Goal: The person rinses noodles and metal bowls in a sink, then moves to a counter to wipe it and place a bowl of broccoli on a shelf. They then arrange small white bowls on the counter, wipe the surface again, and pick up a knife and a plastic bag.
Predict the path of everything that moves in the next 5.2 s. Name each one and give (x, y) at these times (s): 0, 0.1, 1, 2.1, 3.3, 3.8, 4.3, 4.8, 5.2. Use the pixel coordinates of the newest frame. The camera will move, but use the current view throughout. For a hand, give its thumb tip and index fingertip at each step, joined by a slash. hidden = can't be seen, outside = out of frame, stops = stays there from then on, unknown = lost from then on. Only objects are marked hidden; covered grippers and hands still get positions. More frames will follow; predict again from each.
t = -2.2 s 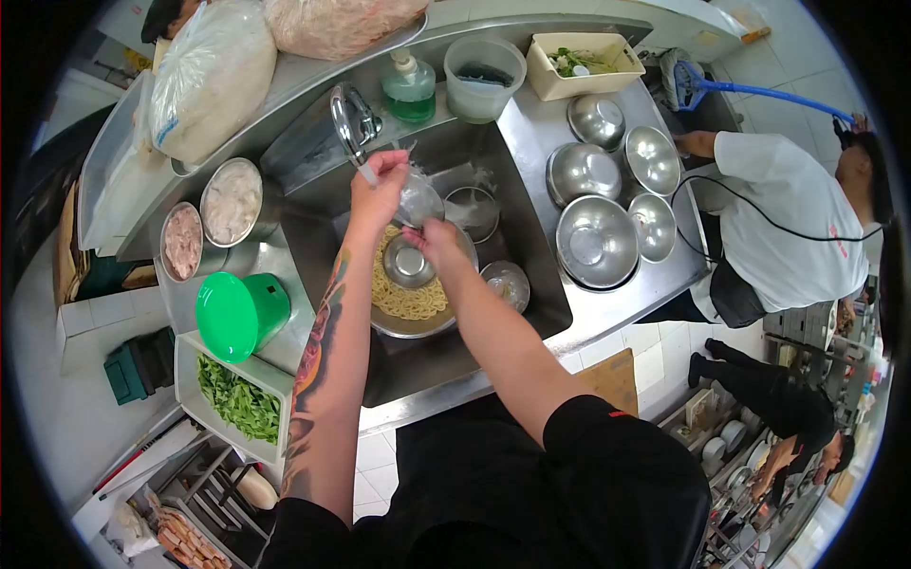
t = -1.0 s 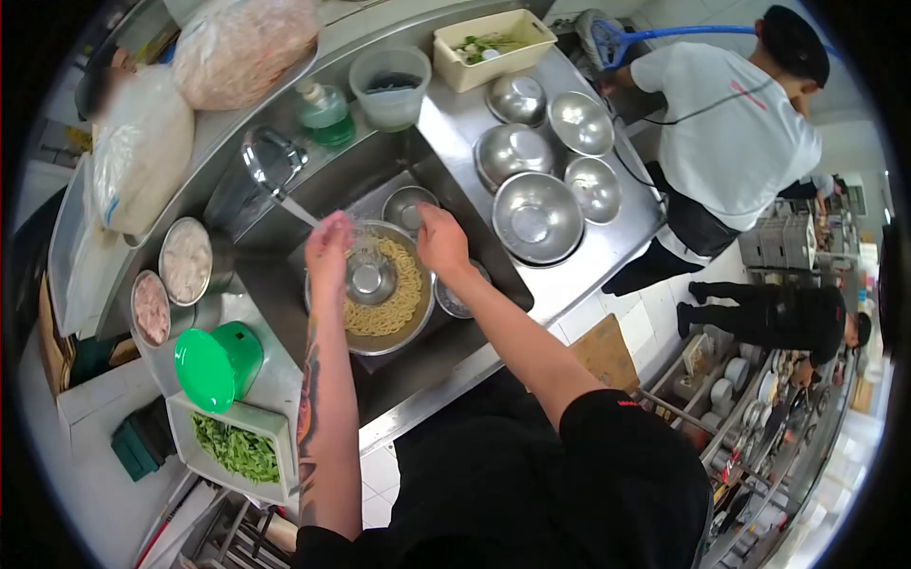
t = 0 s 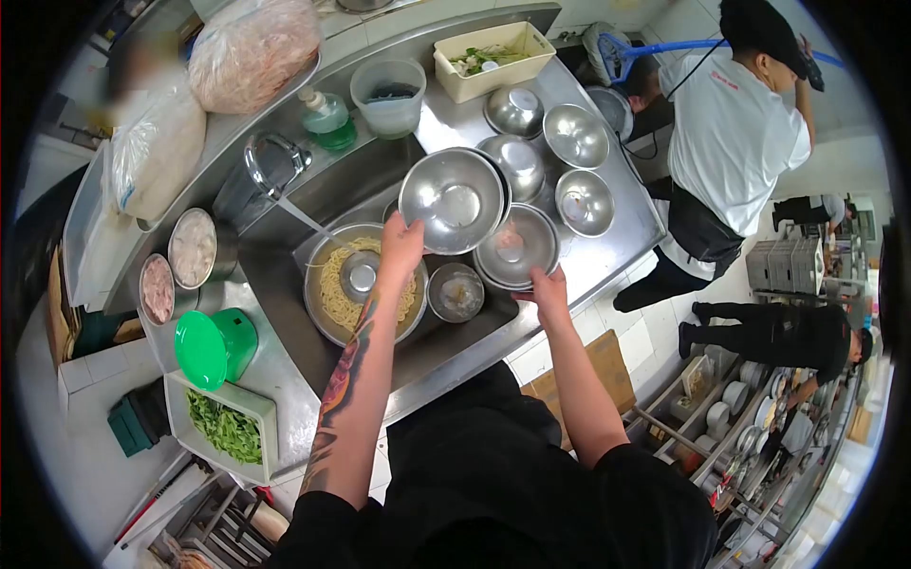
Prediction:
steel mixing bowl: (453, 201) (456, 217) (358, 219) (352, 237) (369, 240) (354, 225) (385, 223) (354, 235) (394, 201)
steel bowl with pink residue: (517, 246) (510, 248) (444, 311) (408, 267) (381, 253) (399, 254) hidden hidden hidden
left hand: (421, 217)/(424, 211) (418, 221)/(422, 215) (338, 233)/(330, 203) (336, 263)/(334, 253) (338, 238)/(332, 226) (335, 245)/(321, 221) (326, 222)/(323, 217) (312, 247)/(312, 244) (335, 188)/(336, 181)
right hand: (531, 265)/(533, 250) (513, 256)/(516, 241) (470, 320)/(472, 290) (429, 271)/(430, 251) (397, 231)/(400, 221) (419, 260)/(418, 241) (403, 234)/(404, 213) (374, 241)/(370, 240) (410, 201)/(412, 182)

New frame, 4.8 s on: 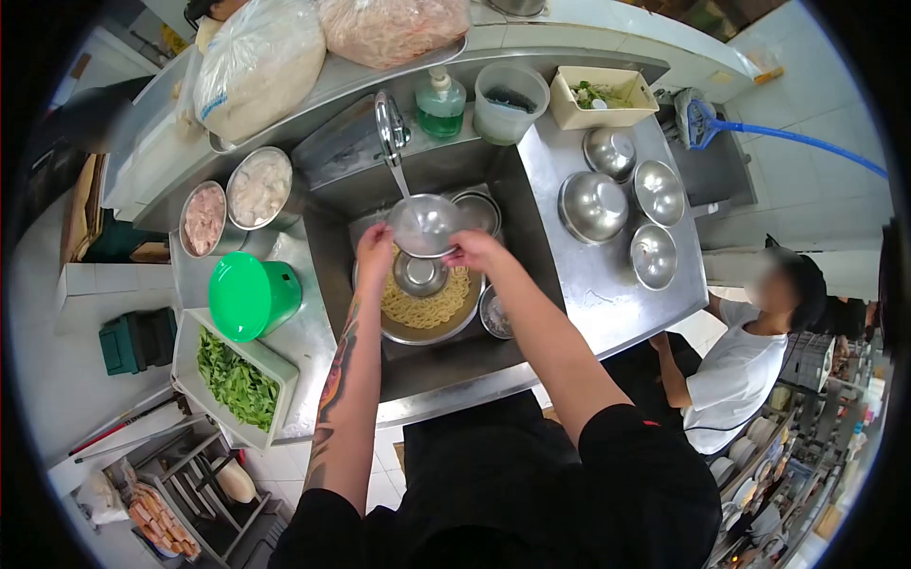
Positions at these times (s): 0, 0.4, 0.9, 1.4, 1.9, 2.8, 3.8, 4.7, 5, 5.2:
steel mixing bowl: (424, 225) (470, 204) (473, 210) (473, 210) (473, 210) hidden hidden hidden hidden hidden
small shiny steel bowl: (653, 256) (653, 256) (650, 256) (460, 244) (385, 221) (445, 207) (495, 216) (495, 216) (495, 216) hidden
medium shiny steel bowl: (659, 192) (659, 192) (659, 192) (659, 192) (659, 192) (659, 192) (626, 187) (406, 222) (444, 193) (466, 190)
left hand: (390, 225)/(388, 221) (433, 174)/(433, 167) (514, 221)/(505, 217) (435, 245)/(429, 230) (384, 244)/(394, 243) (442, 225)/(426, 212) (551, 236)/(535, 228) (491, 347)/(487, 338) (487, 335)/(484, 328) (466, 326)/(459, 320)
right hand: (451, 237)/(445, 235) (496, 209)/(501, 191) (676, 271)/(685, 265) (491, 253)/(491, 247) (432, 209)/(423, 210) (511, 209)/(506, 195) (669, 213)/(668, 192) (440, 232)/(434, 218) (484, 183)/(477, 177) (496, 181)/(491, 168)

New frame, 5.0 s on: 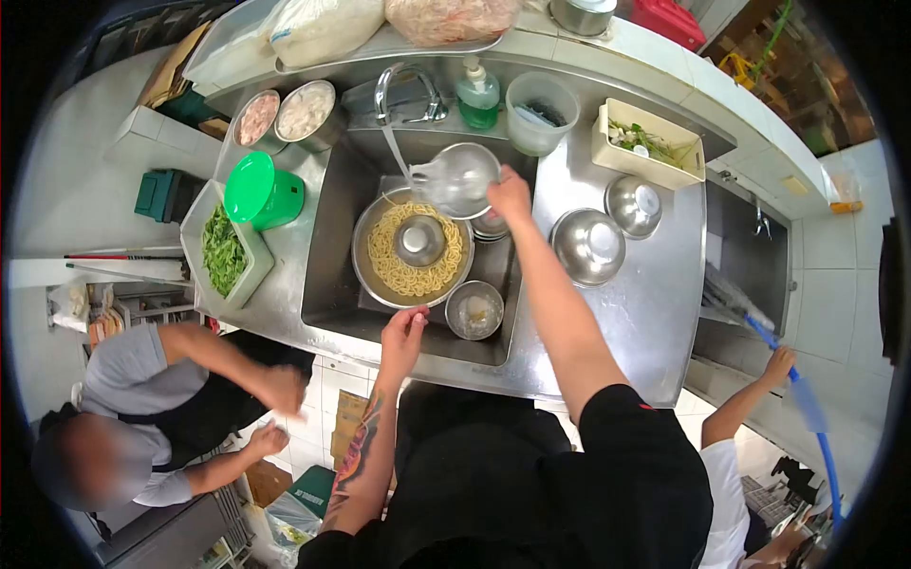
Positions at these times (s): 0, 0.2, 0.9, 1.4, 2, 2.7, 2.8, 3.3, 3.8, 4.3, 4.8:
medium shiny steel bowl: (464, 181) (485, 186) (494, 200) (494, 200) (494, 200) (494, 200) (494, 200) hidden hidden hidden hidden
steel bowl with food scraps: (474, 310) (474, 310) (474, 310) (476, 312) (431, 186) (428, 195) (445, 197) (492, 200) stops
large steel basin: (413, 249) (413, 249) (413, 241) (415, 232) stops
left hand: (419, 312)/(423, 306) (408, 296)/(409, 290) (391, 264)/(388, 274) (452, 301)/(444, 302) (412, 204)/(415, 200) (402, 194)/(406, 187) (420, 191)/(426, 179) (419, 181)/(422, 180) (403, 211)/(403, 214) (377, 243)/(374, 247) (396, 179)/(376, 170)
right hand: (490, 180)/(487, 173) (500, 183)/(502, 169) (409, 149)/(407, 162) (486, 284)/(490, 286) (459, 318)/(462, 312) (471, 300)/(473, 296) (470, 313)/(472, 308) (484, 284)/(484, 281) (475, 280)/(480, 282) (411, 137)/(404, 152) (391, 225)/(394, 226)

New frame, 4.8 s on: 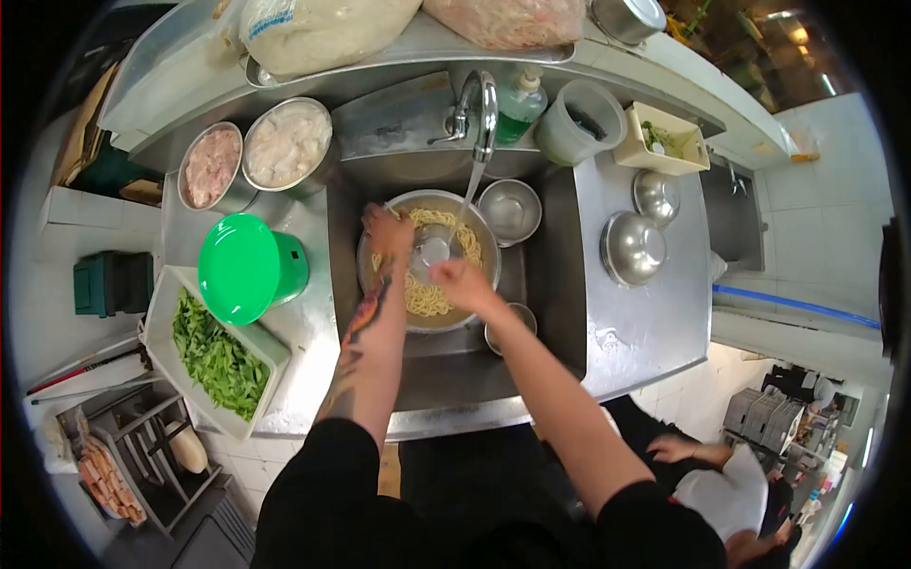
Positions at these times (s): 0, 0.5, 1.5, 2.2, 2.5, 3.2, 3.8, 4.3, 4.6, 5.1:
flat-bottomed steel bowl: (434, 252) (432, 252) (441, 246) (634, 247) stops
yellow noodles: (424, 277) (424, 277) (424, 277) (424, 277) (430, 256) (422, 244) (426, 259) (425, 253) (425, 251) (416, 256)
left hand: (403, 210)/(373, 202) (402, 249)/(395, 244) (422, 228)/(414, 218) (414, 276)/(392, 269) (435, 270)/(405, 255) (442, 261)/(427, 242) (450, 260)/(441, 236) (432, 281)/(424, 266) (428, 272)/(423, 264) (442, 295)/(434, 281)
right hand: (434, 270)/(433, 269) (455, 241)/(457, 242) (453, 276)/(447, 258) (661, 242)/(673, 232) (501, 252)/(501, 240) (435, 255)/(438, 243) (455, 265)/(463, 247) (461, 253)/(465, 249) (469, 249)/(466, 245) (460, 264)/(455, 248)

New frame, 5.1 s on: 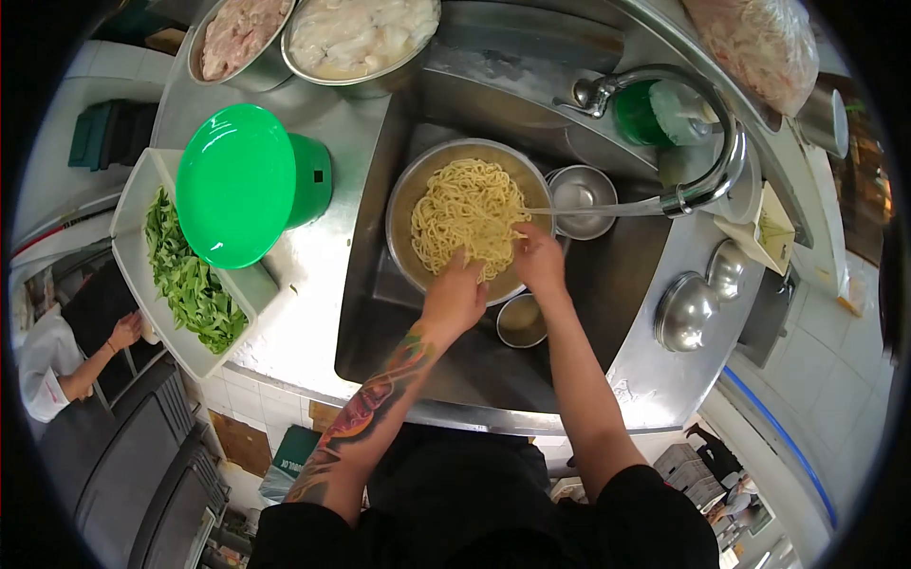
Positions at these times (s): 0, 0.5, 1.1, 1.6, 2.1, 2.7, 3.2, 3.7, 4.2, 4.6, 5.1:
yellow noodles: (468, 216) (465, 215) (477, 213) (484, 201) (485, 212) (497, 210) (491, 209) (475, 206) (495, 209) (480, 226) (476, 216)
left hand: (484, 280)/(481, 259) (439, 283)/(434, 268) (453, 258)/(446, 241) (463, 249)/(475, 230) (457, 255)/(455, 226) (456, 249)/(457, 223) (468, 244)/(461, 221) (471, 233)/(447, 200) (464, 201)/(460, 177) (496, 214)/(484, 209) (456, 235)/(442, 208)
right hand: (513, 245)/(515, 224) (487, 235)/(484, 217) (529, 250)/(527, 222) (485, 243)/(478, 213) (513, 253)/(511, 222) (562, 193)/(568, 181) (561, 206)/(562, 201) (479, 210)/(485, 184) (496, 250)/(507, 222) (498, 224)/(486, 222) (513, 227)/(524, 210)

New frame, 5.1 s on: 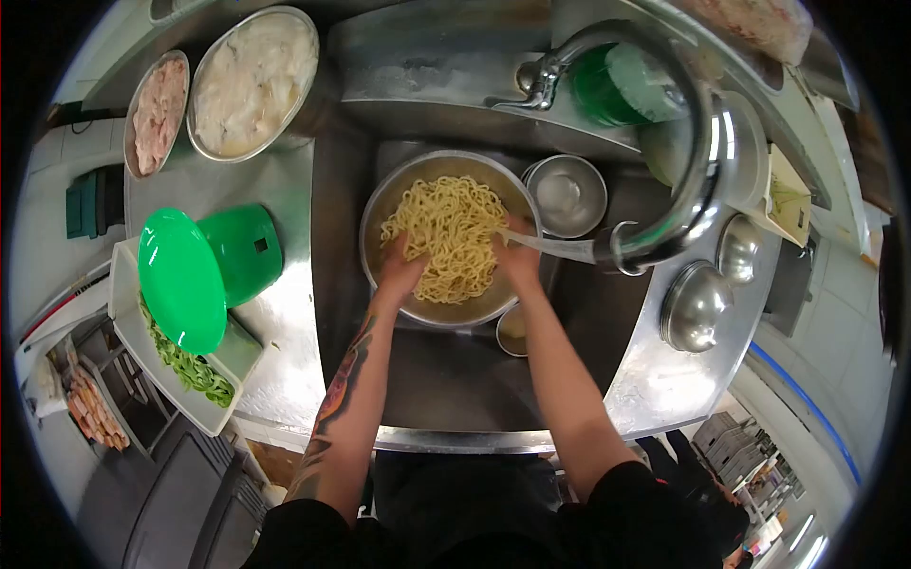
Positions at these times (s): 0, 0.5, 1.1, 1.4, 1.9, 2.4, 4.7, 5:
left hand: (431, 258)/(415, 230) (444, 252)/(436, 231) (442, 258)/(442, 242) (451, 256)/(449, 240) (500, 182)/(509, 184) (516, 226)/(526, 212) unknown
right hand: (494, 237)/(503, 215) (466, 237)/(472, 214) (472, 241)/(475, 231) (487, 216)/(482, 199) (511, 170)/(488, 179) (507, 198)/(511, 173) unknown

